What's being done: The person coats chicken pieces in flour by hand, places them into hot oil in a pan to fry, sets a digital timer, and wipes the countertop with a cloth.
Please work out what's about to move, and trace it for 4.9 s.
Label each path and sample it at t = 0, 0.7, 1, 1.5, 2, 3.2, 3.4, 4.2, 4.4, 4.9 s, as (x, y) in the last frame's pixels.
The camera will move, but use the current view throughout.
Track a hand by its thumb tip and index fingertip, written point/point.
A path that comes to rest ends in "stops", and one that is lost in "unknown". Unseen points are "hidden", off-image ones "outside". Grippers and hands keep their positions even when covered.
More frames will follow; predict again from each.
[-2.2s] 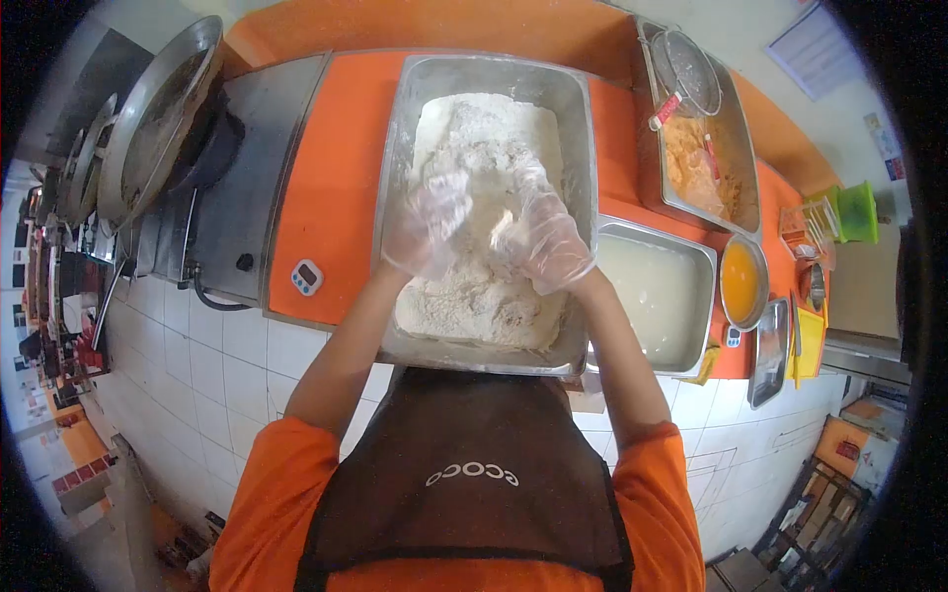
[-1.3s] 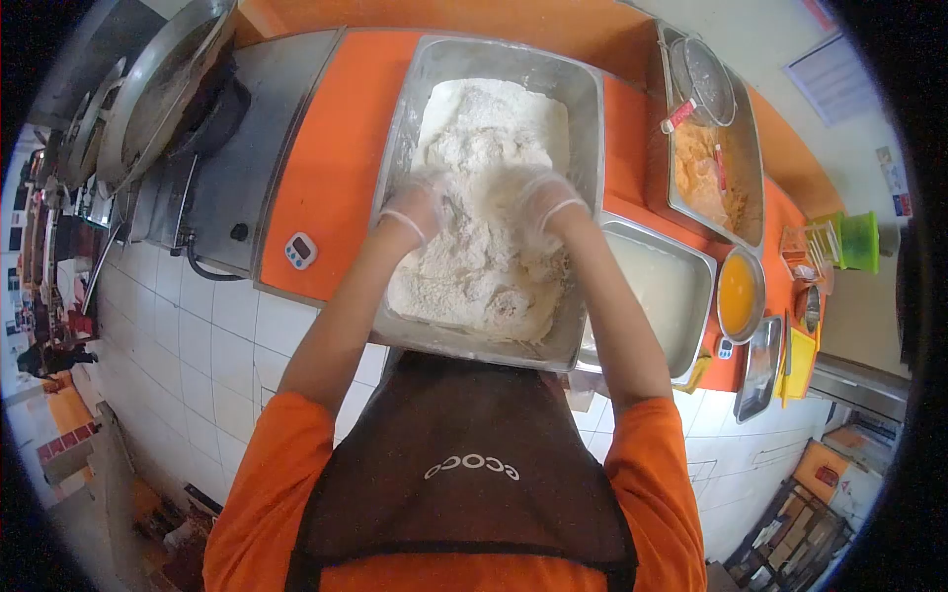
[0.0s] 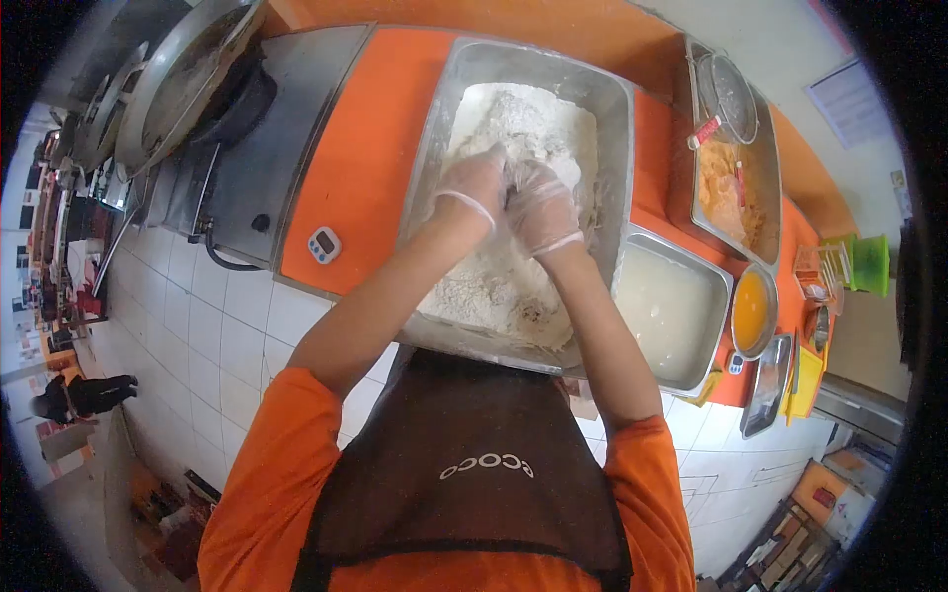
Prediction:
left hand: (498, 178)/(494, 161) (317, 200)/(321, 175) (218, 239)/(219, 231) (260, 187)/(277, 165) (490, 219)/(511, 236) (194, 240)/(194, 240) (189, 237)/(194, 238) stops
right hand: (514, 187)/(513, 176) (539, 223)/(537, 207) (586, 223)/(590, 215) (533, 233)/(546, 224) (498, 243)/(505, 228) (546, 291)/(570, 283) (583, 309)/(605, 305) (517, 287)/(540, 285) (515, 284)/(535, 283) (516, 283)/(532, 281)

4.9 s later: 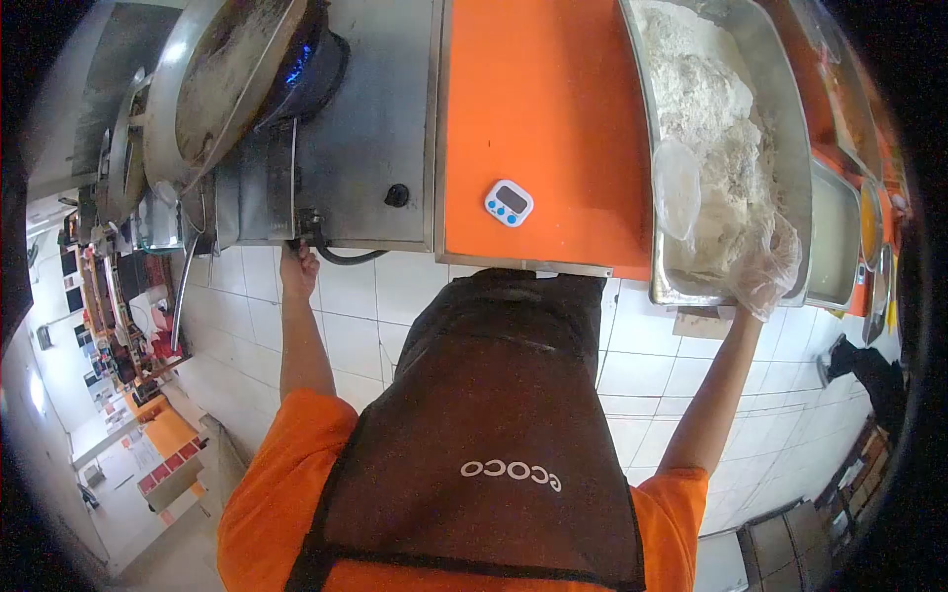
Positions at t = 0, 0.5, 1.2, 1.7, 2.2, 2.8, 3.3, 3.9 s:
left hand: (286, 238)/(301, 240) (290, 241)/(291, 244) (275, 261)/(303, 254) (256, 324)/(260, 315) (388, 286)/(369, 277) (694, 198)/(688, 190) (754, 221)/(750, 200) (704, 159)/(700, 158)
right hand: (760, 221)/(771, 217) (763, 220)/(769, 217) (757, 218)/(765, 218) (767, 212)/(774, 209) (788, 205)/(792, 187) (789, 224)/(810, 179) (806, 204)/(810, 173) (787, 203)/(782, 191)

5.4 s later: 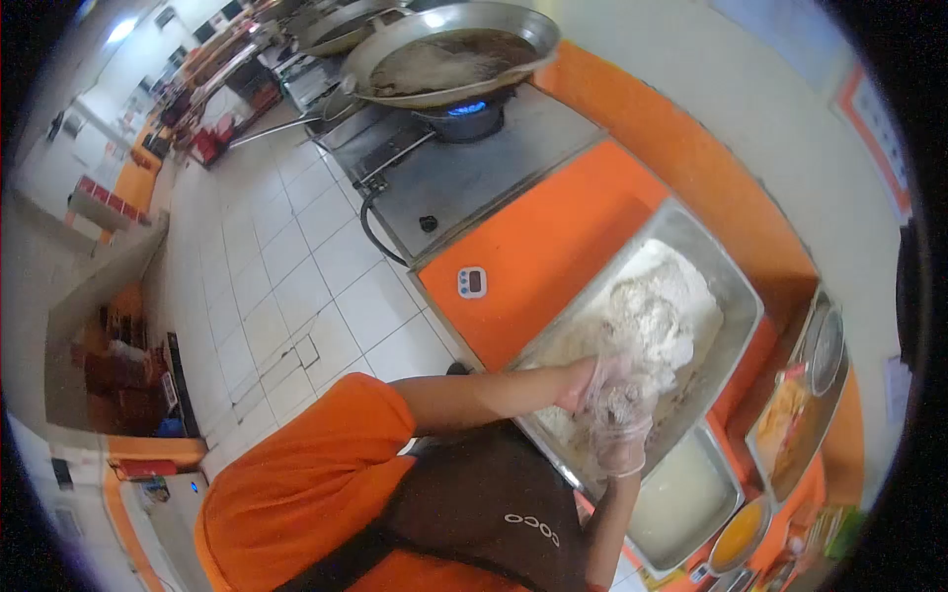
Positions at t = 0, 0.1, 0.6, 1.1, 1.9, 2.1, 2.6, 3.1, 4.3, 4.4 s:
floured chicken piece: hidden hidden hidden (578, 400) (592, 387) (594, 389) (603, 383) (590, 407) (646, 330) (642, 321)
floured chicken piece: hidden hidden hidden (637, 388) (636, 393) (641, 395) (650, 397) (647, 395) (676, 356) (683, 360)
left hand: (627, 352)/(648, 374) (628, 351)/(652, 378) (628, 319)/(639, 336) (578, 410)/(585, 406) (580, 395)/(591, 373) (580, 396)/(590, 377) (602, 382)/(609, 372) (581, 418)/(602, 400) (648, 348)/(656, 327) (656, 347)/(664, 328)
right hand: (597, 419)/(608, 396) (593, 418)/(604, 393) (626, 414)/(638, 391) (629, 398)/(631, 388) (635, 394)/(647, 383) (644, 399)/(654, 391) (655, 394)/(667, 385) (648, 396)/(661, 385) (673, 349)/(678, 344) (674, 348)/(679, 337)

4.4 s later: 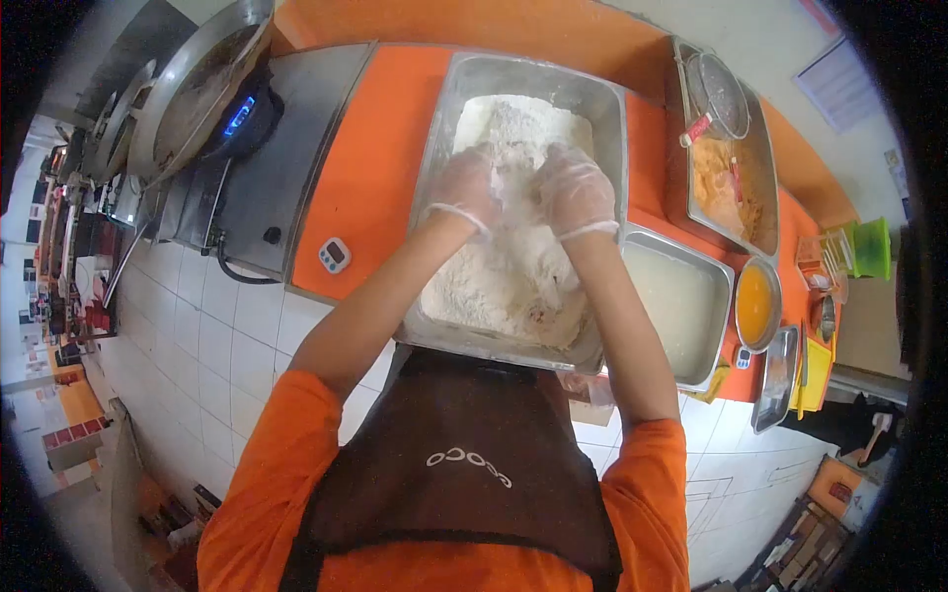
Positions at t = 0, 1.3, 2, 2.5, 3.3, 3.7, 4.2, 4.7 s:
floured chicken piece: (486, 178) (151, 132) (131, 96) hidden hidden hidden hidden hidden
floured chicken piece: (548, 185) (127, 129) (134, 151) hidden hidden hidden hidden hidden
floured chicken piece: hidden hidden hidden (454, 203) (506, 232) (532, 230) (516, 227) (505, 204)
floured chicken piece: (542, 308) (542, 308) (542, 308) (542, 308) (551, 286) (550, 267) (539, 250) (532, 211)
left hand: (517, 191)/(514, 169) (144, 124)/(147, 111) (129, 99)/(126, 84) (419, 234)/(421, 221) (504, 257)/(508, 241) (530, 253)/(529, 225) (522, 260)/(524, 225) (529, 234)/(539, 182)
right hand: (536, 180)/(535, 166) (174, 78)/(174, 72) (198, 38)/(200, 32) (553, 279)/(540, 264) (549, 272)/(566, 270) (548, 261)/(552, 252) (537, 250)/(540, 237) (526, 211)/(523, 200)

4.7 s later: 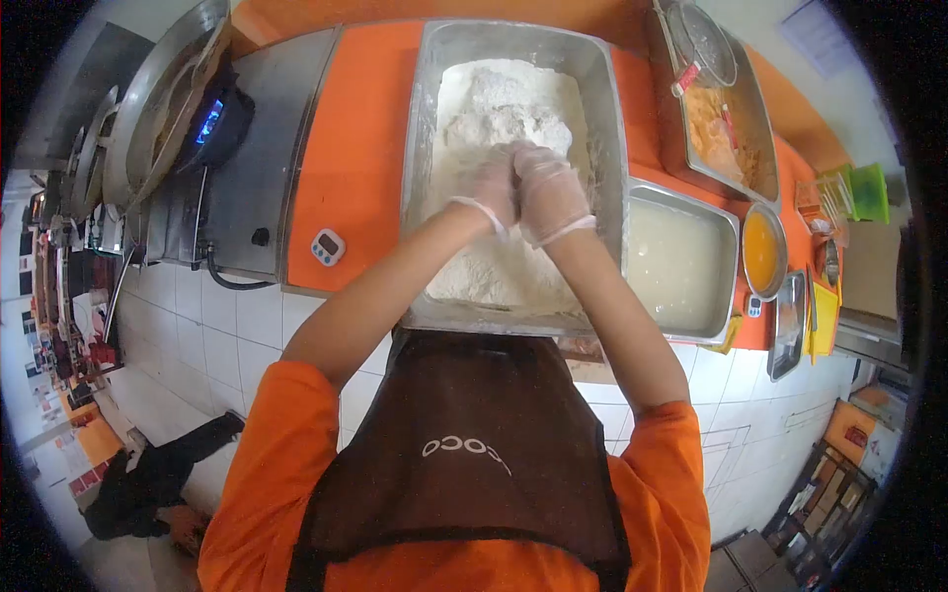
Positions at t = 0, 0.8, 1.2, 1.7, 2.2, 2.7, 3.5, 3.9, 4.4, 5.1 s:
floured chicken piece: (501, 170) (489, 202) (493, 144) (495, 151) (435, 103) (58, 169) (136, 157) (86, 174) hidden hidden
floured chicken piece: (530, 175) (534, 194) (546, 152) (524, 144) (526, 125) (114, 87) (176, 115) (176, 115) hidden hidden
floured chicken piece: hidden hidden hidden hidden hidden hidden hidden hidden (459, 173) (495, 200)
floured chicken piece: hidden hidden hidden hidden hidden hidden hidden hidden (548, 191) (559, 220)
left hand: (530, 199)/(534, 144) (495, 217)/(482, 194) (509, 160)/(507, 138) (526, 159)/(529, 125) (399, 107)/(412, 70) (50, 159)/(49, 136) (116, 155)/(117, 134) (73, 113)/(70, 91) (431, 143)/(442, 120) (496, 206)/(483, 167)
right hand: (524, 176)/(520, 164) (531, 185)/(536, 186) (538, 158)/(535, 157) (508, 139)/(515, 132) (516, 97)/(548, 106) (102, 51)/(108, 44) (136, 97)/(137, 90) (346, 5)/outside (556, 218)/(560, 196) (563, 246)/(566, 209)

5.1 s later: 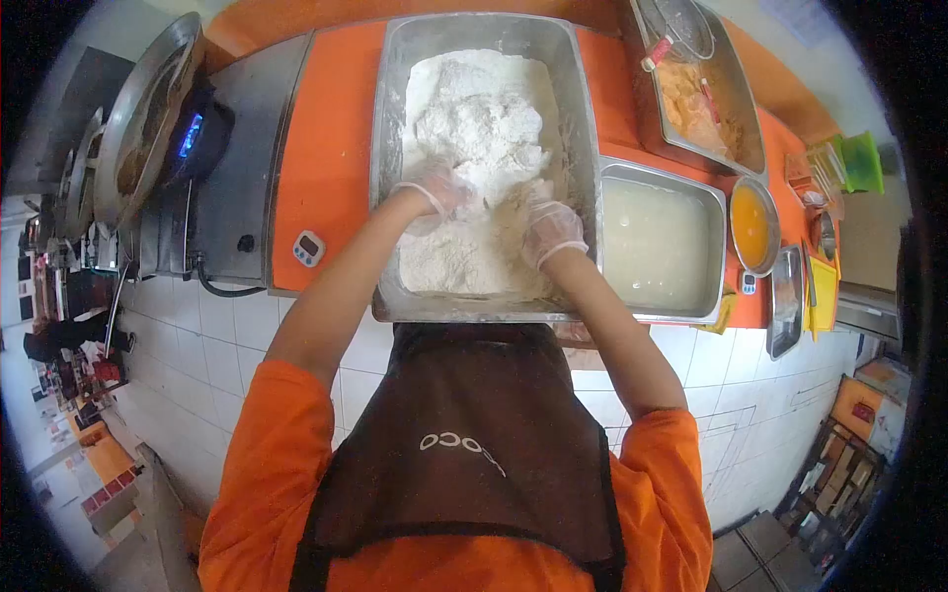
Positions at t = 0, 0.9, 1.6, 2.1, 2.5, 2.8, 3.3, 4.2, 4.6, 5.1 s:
floured chicken piece: (467, 189) (453, 177) (457, 174) (454, 140) (451, 134) (438, 125) (438, 143) (62, 195) (102, 188) (68, 201)
floured chicken piece: (530, 204) (523, 176) (527, 176) (496, 137) (491, 130) (509, 125) (518, 140) (78, 164) (129, 170) (83, 183)
left hand: (466, 196)/(453, 158) (462, 185)/(448, 165) (452, 180)/(449, 168) (466, 130)/(463, 125) (457, 132)/(453, 123) (447, 130)/(443, 107) (424, 147)/(426, 121) (71, 168)/(69, 160) (107, 172)/(99, 164) unknown
right hand: (536, 230)/(537, 193) (517, 156)/(515, 146) (519, 177)/(525, 162) (490, 146)/(496, 136) (477, 135)/(483, 126) (494, 125)/(497, 122) (510, 138)/(512, 130) (71, 131)/(73, 121) (121, 158)/(118, 153) (82, 81)/(93, 72)

